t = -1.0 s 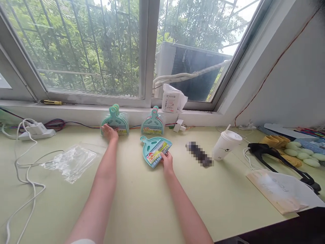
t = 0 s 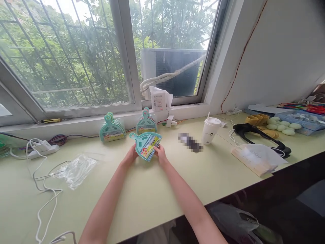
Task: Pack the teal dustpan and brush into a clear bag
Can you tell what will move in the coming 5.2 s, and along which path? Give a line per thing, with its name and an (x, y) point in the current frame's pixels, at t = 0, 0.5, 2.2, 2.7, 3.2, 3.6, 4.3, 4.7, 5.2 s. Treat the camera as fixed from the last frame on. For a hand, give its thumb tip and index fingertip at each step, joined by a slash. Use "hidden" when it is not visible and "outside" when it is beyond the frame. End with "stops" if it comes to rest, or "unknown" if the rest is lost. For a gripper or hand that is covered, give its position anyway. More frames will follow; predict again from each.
teal dustpan: (146, 144) (135, 158) (139, 159) (139, 159) (139, 159) (139, 159) (156, 170) (156, 170) (157, 167)
teal hand brush: (146, 144) (134, 156) (171, 160) (171, 160) (171, 160) (170, 161) (156, 169) (156, 169) (157, 166)
colorful label card: (150, 147) (172, 132) (179, 131) (175, 131) (179, 133) stops
left hand: (136, 143)/(138, 144) (124, 153)/(129, 155) (121, 154)/(125, 154) (122, 154)/(126, 154) (123, 154)/(127, 155) (128, 155)/(129, 156) (138, 167)/(139, 160) (136, 168)/(143, 165) (137, 168)/(143, 166)
right hand: (153, 146)/(153, 145) (165, 139)/(163, 141) (174, 135)/(173, 135) (172, 135)/(172, 134) (190, 125)/(192, 121) (165, 153)/(168, 150) (150, 162)/(148, 157) (149, 164)/(148, 161) (150, 164)/(147, 161)

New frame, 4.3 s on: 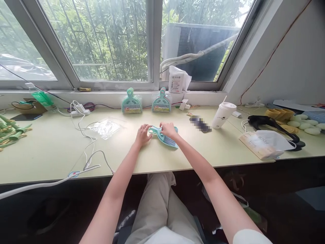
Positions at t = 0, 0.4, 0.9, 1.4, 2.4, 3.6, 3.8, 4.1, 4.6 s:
teal dustpan: (166, 138) (166, 138) (166, 137) (158, 126) (150, 119) (154, 120) (156, 121) (159, 122) (160, 121)
teal hand brush: (166, 138) (166, 138) (166, 136) (158, 128) (150, 118) (153, 120) (155, 120) (158, 121) (159, 120)
colorful label card: (189, 115) (189, 115) (189, 115) (189, 115) (170, 125) (157, 124) (159, 124) (161, 124) (164, 124)
clear plastic bag: (105, 127) (105, 127) (105, 127) (105, 127) (105, 127) (105, 127) (105, 127) (105, 127) (128, 123)
left hand: (151, 133)/(152, 128) (150, 134)/(155, 133) (150, 134)/(155, 134) (158, 125)/(156, 120) (149, 121)/(146, 116) (154, 127)/(150, 119) (156, 127)/(153, 119) (151, 121)/(152, 123) (135, 124)/(136, 127)
right hand: (162, 132)/(160, 128) (161, 133)/(159, 130) (161, 133)/(159, 130) (157, 121)/(157, 118) (171, 126)/(169, 126) (158, 124)/(160, 119) (159, 123)/(161, 121) (161, 126)/(163, 124) (164, 126)/(165, 122)

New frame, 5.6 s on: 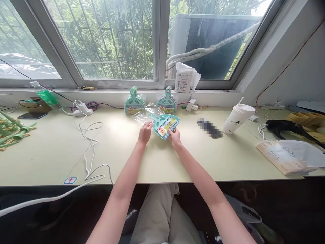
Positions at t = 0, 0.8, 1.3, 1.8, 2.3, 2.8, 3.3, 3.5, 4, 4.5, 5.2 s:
teal dustpan: (165, 125) (167, 120) (168, 120) (164, 120) (167, 120) (169, 119) (164, 124) (164, 123) (166, 122) (162, 124) (166, 121)
teal hand brush: (164, 124) (166, 119) (167, 119) (163, 120) (166, 118) (168, 118) (162, 122) (163, 121) (165, 120) (161, 122) (165, 120)
clear plastic bag: (147, 115) (141, 107) (146, 111) (149, 114) (159, 115) (157, 117) (156, 120) (156, 119) (158, 118) (157, 121) (164, 119)
left hand: (150, 128)/(156, 125) (146, 121)/(145, 117) (146, 123)/(145, 116) (150, 121)/(153, 119) (160, 123)/(164, 123) (144, 121)/(141, 117) (158, 130)/(160, 125) (161, 129)/(165, 122) (164, 130)/(169, 124) (162, 128)/(166, 118) (162, 122)/(162, 120)
right hand: (167, 129)/(170, 127) (169, 126)/(172, 123) (170, 126)/(173, 123) (166, 127)/(169, 124) (168, 125)/(172, 122) (171, 125)/(179, 119) (165, 129)/(173, 121) (165, 128)/(173, 121) (168, 128)/(176, 121) (164, 129)/(168, 121) (168, 126)/(173, 124)

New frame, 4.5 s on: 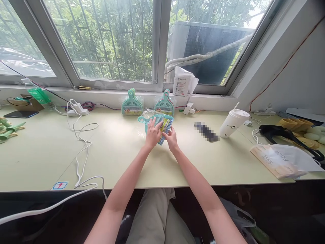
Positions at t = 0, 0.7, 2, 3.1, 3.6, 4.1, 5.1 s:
teal dustpan: (160, 126) (164, 124) (154, 124) (167, 123) (163, 110) (164, 107) (165, 106)
teal hand brush: (159, 124) (163, 122) (153, 123) (167, 121) (163, 109) (164, 106) (165, 105)
colorful label card: (165, 125) (167, 127) (157, 127) (166, 129) (162, 116) (163, 112) (164, 112)
clear plastic bag: (155, 123) (162, 121) (154, 125) (166, 124) (163, 112) (164, 108) (165, 106)
left hand: (160, 130)/(164, 120) (160, 124)/(160, 122) (151, 130)/(153, 127) (159, 133)/(157, 130) (154, 117)/(154, 116) (157, 113)/(153, 108) (125, 112)/(120, 110)
right hand: (162, 131)/(166, 124) (166, 129)/(171, 127) (177, 130)/(175, 122) (175, 129)/(177, 126) (172, 118)/(173, 114) (172, 115)/(176, 108) (166, 129)/(160, 121)

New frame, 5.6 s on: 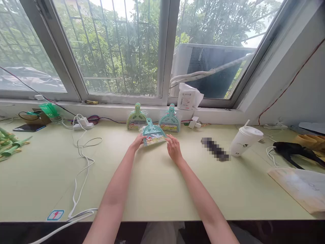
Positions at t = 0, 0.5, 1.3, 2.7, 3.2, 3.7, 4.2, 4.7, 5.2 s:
teal dustpan: (153, 134) (166, 139) (177, 143) (171, 150) (175, 152) (165, 156) (167, 163) (181, 167) (182, 164)
teal hand brush: (152, 132) (165, 139) (177, 142) (170, 150) (174, 153) (196, 160) (190, 155) (179, 167) (180, 165)
colorful label card: (155, 140) (170, 144) (181, 147) (203, 145) stops
clear plastic bag: (153, 136) (166, 140) (133, 135) (116, 146) stops
left hand: (149, 137)/(147, 133) (163, 145)/(159, 139) (130, 142)/(133, 140) unknown
right hand: (169, 144)/(164, 140) (177, 144)/(173, 148) (181, 145)/(184, 143) (180, 145)/(179, 145) (176, 144)/(175, 147) (191, 150)/(191, 150) (187, 149)/(188, 148) (175, 156)/(177, 157) (172, 156)/(174, 156)

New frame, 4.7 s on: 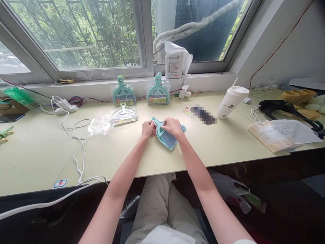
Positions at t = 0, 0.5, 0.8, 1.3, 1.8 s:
teal dustpan: (168, 134) (169, 132) (168, 130) (162, 119) (146, 115)
teal hand brush: (166, 134) (167, 132) (167, 132) (162, 119) (146, 115)
colorful label card: (187, 111) (187, 111) (187, 111) (187, 111) (167, 124)
left hand: (154, 122)/(156, 128) (152, 125)/(158, 125) (152, 127)/(158, 125) (159, 124)/(158, 116) (141, 117)/(142, 115)
right hand: (163, 126)/(164, 127) (160, 127)/(162, 126) (160, 127)/(162, 126) (175, 111)/(172, 110) (168, 120)/(167, 120)

